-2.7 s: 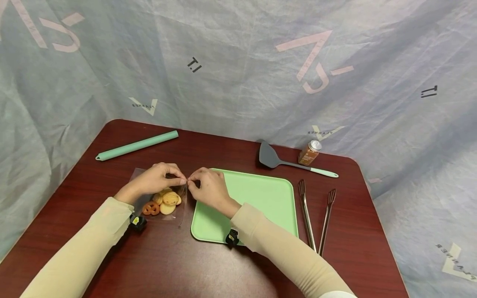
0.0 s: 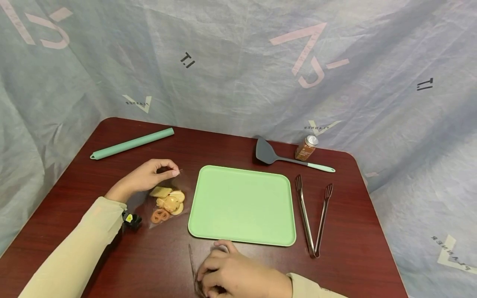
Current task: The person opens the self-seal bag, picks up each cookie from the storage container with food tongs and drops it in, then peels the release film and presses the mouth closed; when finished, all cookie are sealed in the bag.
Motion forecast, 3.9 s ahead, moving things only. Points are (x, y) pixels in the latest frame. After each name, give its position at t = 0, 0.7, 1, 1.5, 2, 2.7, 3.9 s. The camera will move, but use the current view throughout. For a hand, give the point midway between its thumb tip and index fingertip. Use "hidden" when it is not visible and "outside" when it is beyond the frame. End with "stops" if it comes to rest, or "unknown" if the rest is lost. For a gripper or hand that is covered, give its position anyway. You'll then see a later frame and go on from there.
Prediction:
clear self-seal bag of cookies: (165, 201) (168, 199) (168, 199) (168, 199) (168, 198) (178, 169) (204, 181)
thin clear release film strip: (192, 265) (242, 255) (258, 257) stops
left hand: (181, 174) (180, 175) (180, 175) (180, 176) (180, 174) (164, 140) (210, 137)
right hand: (210, 292) (272, 254) (291, 257) (254, 231) (194, 202) (193, 184) (222, 158)

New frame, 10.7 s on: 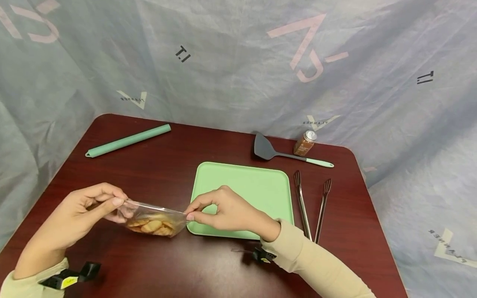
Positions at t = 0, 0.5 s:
left hand: (125, 202) (140, 179)
right hand: (189, 219) (191, 189)

